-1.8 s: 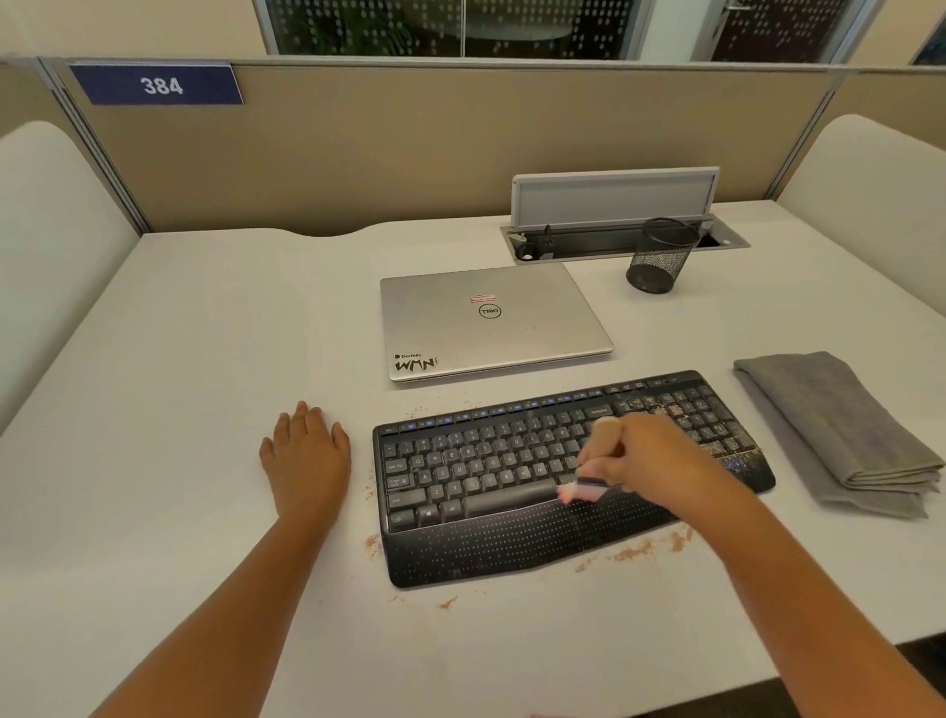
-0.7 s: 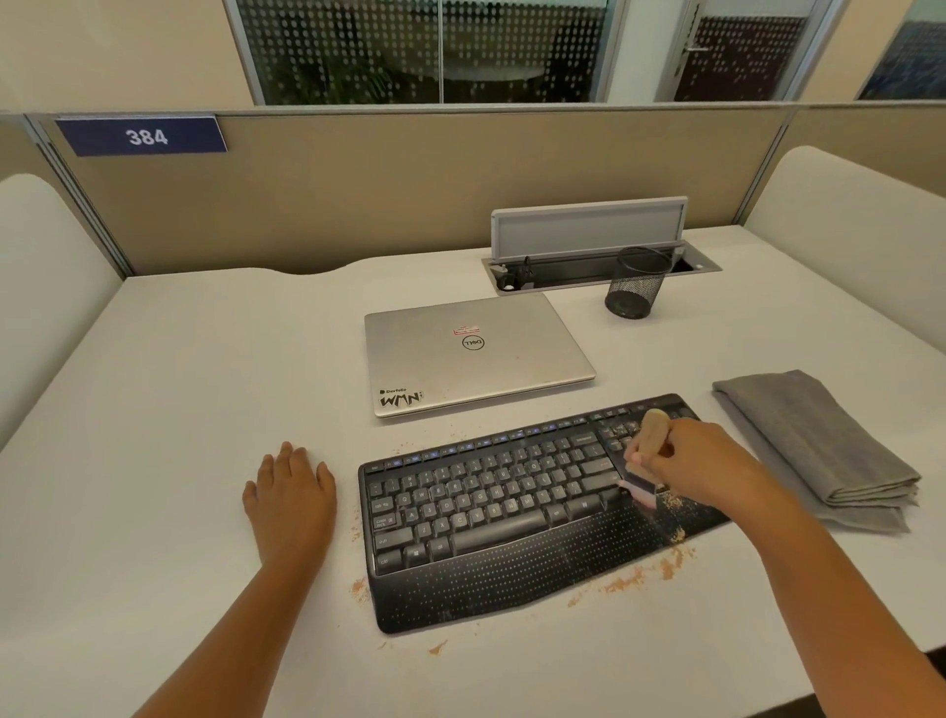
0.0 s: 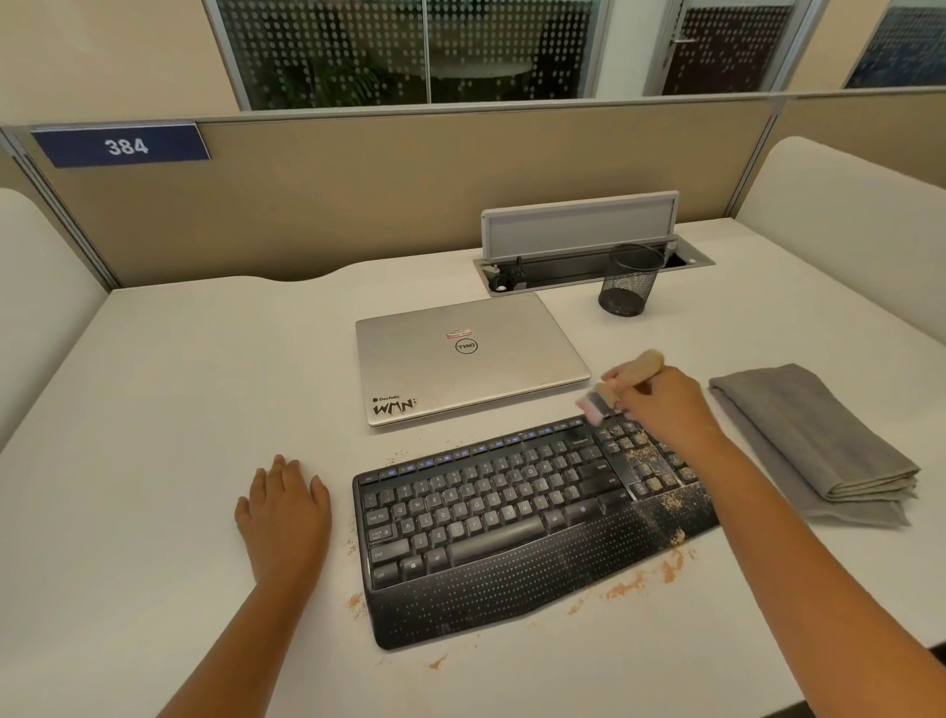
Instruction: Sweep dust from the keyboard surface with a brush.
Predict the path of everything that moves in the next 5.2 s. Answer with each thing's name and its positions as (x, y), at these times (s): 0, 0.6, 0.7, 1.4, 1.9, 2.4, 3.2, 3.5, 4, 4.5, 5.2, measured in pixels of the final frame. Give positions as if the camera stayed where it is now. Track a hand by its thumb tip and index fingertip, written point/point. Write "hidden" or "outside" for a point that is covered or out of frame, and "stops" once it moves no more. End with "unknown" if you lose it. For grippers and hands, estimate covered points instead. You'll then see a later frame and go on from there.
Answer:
wooden-handled brush with pink bristles: (618, 386) (603, 384) (622, 386) (668, 373) (724, 383) (715, 377) (756, 424) (754, 423) (703, 392) (695, 386) (727, 416)
right hand: (607, 379)/(595, 379) (608, 377)/(599, 378) (618, 382)/(619, 383) (667, 369)/(663, 367) (719, 381)/(721, 385) (713, 380)/(711, 383) (748, 421)/(750, 426) (744, 422)/(750, 431) (703, 401)/(694, 405) (701, 391)/(690, 394) (730, 420)/(719, 427)

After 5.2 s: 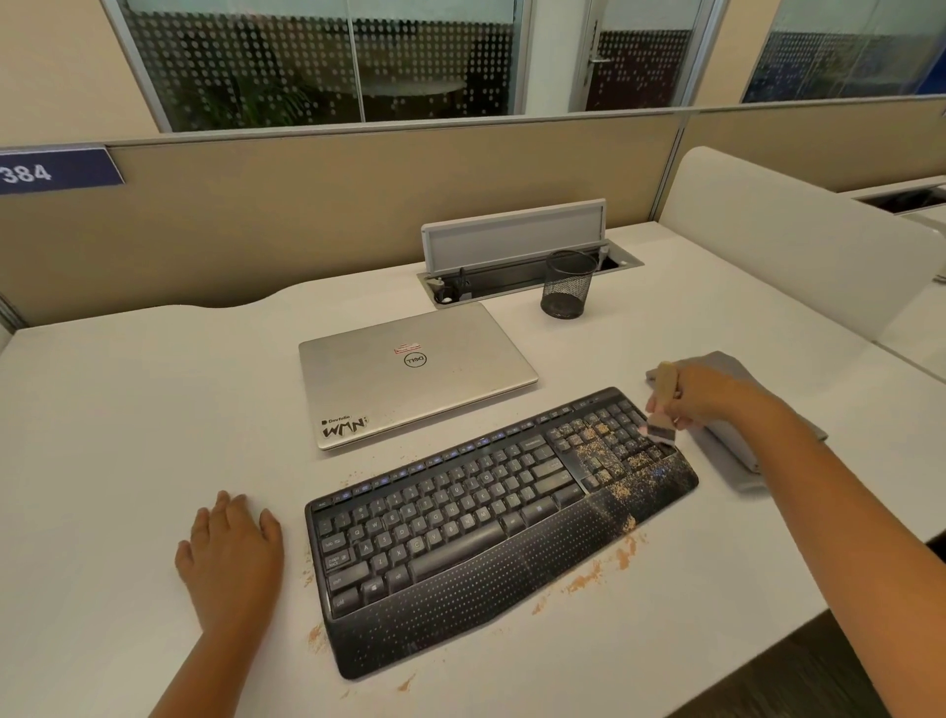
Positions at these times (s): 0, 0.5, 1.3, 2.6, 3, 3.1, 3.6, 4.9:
wooden-handled brush with pink bristles: (662, 404) (685, 426) (697, 415) (591, 392) (589, 394) (609, 394) (596, 400) (592, 384)
right hand: (666, 408)/(656, 415) (685, 428)/(675, 436) (702, 418)/(690, 428) (589, 386)/(589, 386) (592, 387)/(587, 393) (608, 382)/(607, 396) (587, 388)/(583, 394) (593, 376)/(585, 379)

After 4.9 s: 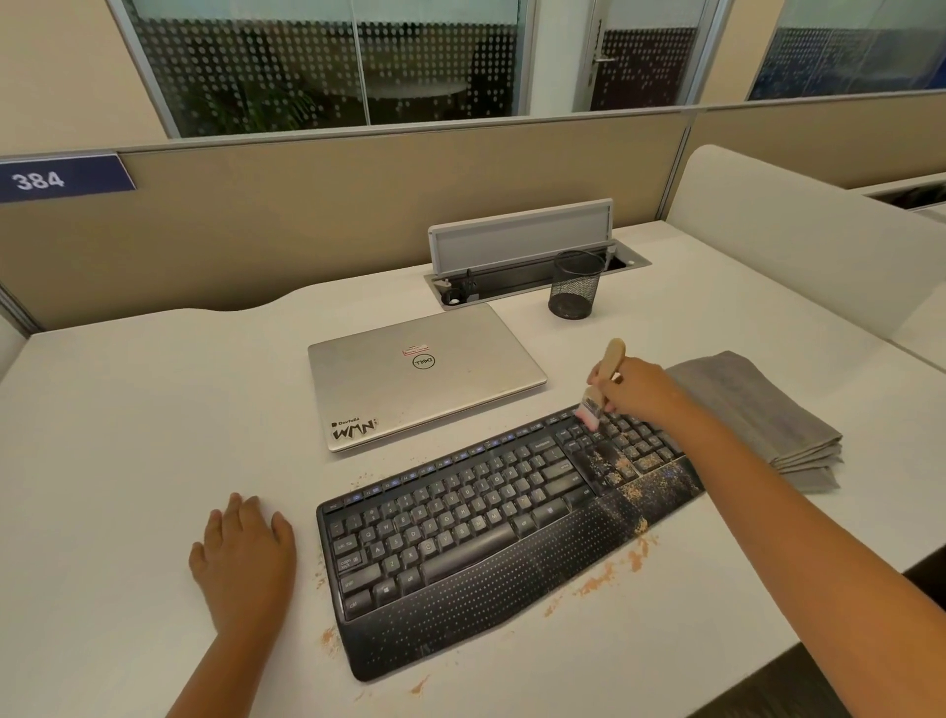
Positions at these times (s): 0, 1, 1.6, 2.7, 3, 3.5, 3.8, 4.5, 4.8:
wooden-handled brush with pink bristles: (602, 385) (611, 392) (615, 385) (626, 415) (618, 411) (595, 402) (587, 403) (582, 414) (621, 422)
left hand: (268, 525)/(245, 511) (274, 524)/(249, 518) (286, 521)/(272, 499) stops
right hand: (603, 377)/(595, 381) (608, 381)/(603, 397) (610, 368)/(605, 378) (604, 373)/(617, 401) (598, 375)/(610, 400) (580, 382)/(593, 400) (574, 379)/(584, 391) (566, 396)/(576, 412) (611, 390)/(620, 408)

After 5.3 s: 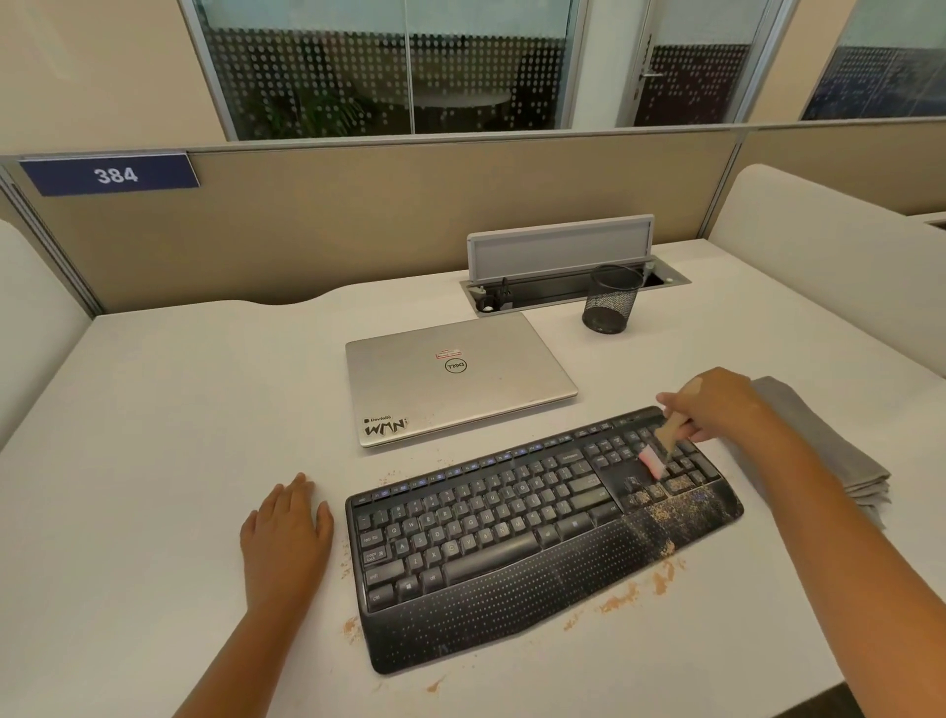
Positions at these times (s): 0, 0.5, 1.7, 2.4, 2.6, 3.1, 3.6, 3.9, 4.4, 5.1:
wooden-handled brush with pink bristles: (671, 428) (657, 438) (644, 440) (653, 441) (662, 465) (636, 442) (632, 457) (644, 473) (651, 478) (650, 465)
right hand: (652, 390)/(664, 411) (634, 410)/(652, 434) (635, 406)/(640, 435) (637, 420)/(649, 441) (637, 433)/(652, 449) (622, 417)/(631, 436) (608, 452)/(618, 463) (622, 465)/(630, 470) (636, 456)/(639, 471) (624, 450)/(640, 471)

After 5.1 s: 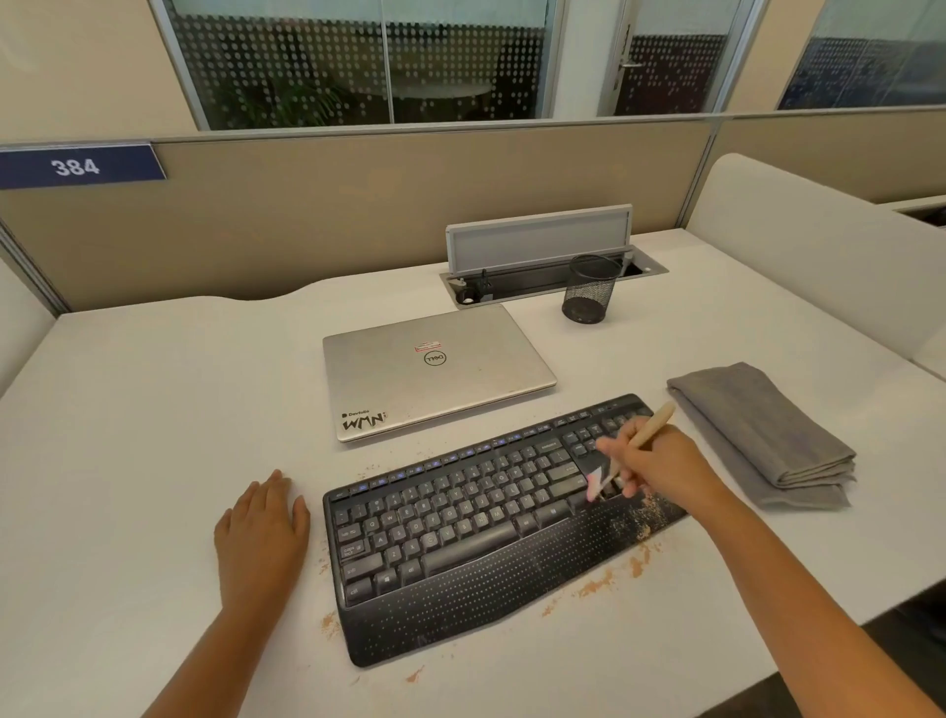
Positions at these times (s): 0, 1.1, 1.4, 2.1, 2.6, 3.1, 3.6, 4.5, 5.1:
wooden-handled brush with pink bristles: (627, 452) (662, 446) (663, 450) (665, 455) (656, 439) (654, 455) (677, 452) (663, 435) (651, 450)
right hand: (601, 438)/(617, 458) (626, 425)/(661, 454) (635, 425)/(647, 455) (658, 414)/(646, 454) (652, 415)/(639, 441) (648, 415)/(643, 462) (663, 401)/(658, 454) (653, 405)/(640, 438) (642, 417)/(635, 455)

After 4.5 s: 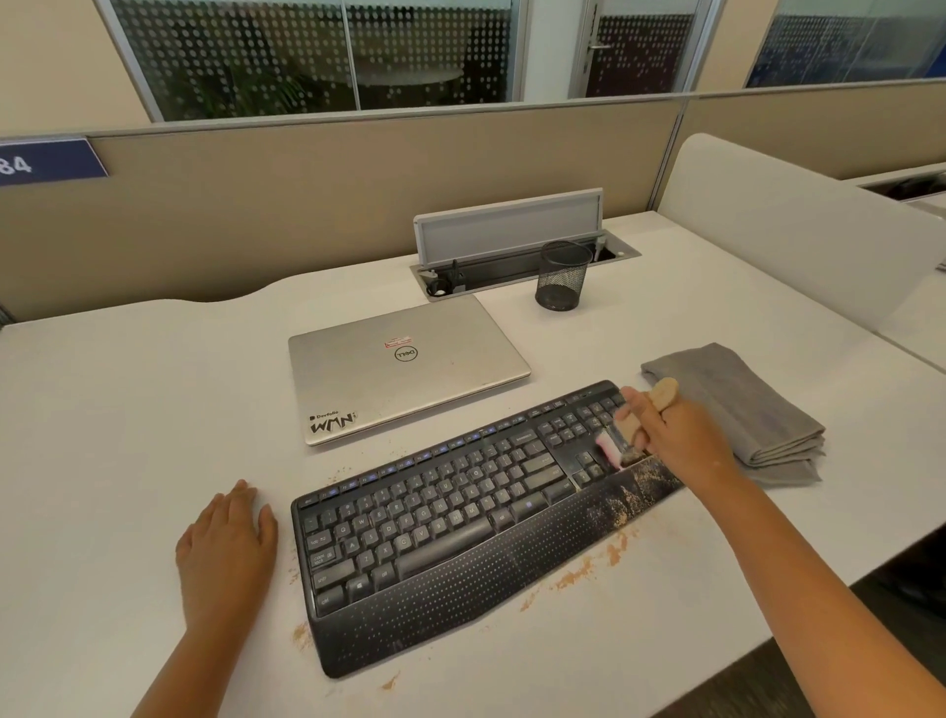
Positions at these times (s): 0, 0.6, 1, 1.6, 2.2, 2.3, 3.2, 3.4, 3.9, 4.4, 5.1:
wooden-handled brush with pink bristles: (634, 422) (623, 437) (610, 448) (595, 432) (629, 417) (613, 418) (609, 392) (629, 410) (624, 386) (619, 377) (637, 401)
right hand: (623, 392)/(613, 426) (612, 405)/(608, 443) (597, 404)/(598, 451) (589, 406)/(581, 445) (616, 391)/(609, 421) (610, 393)/(597, 422) (603, 372)/(603, 410) (612, 367)/(616, 412) (607, 358)/(608, 396) (601, 357)/(604, 391) (616, 366)/(624, 412)

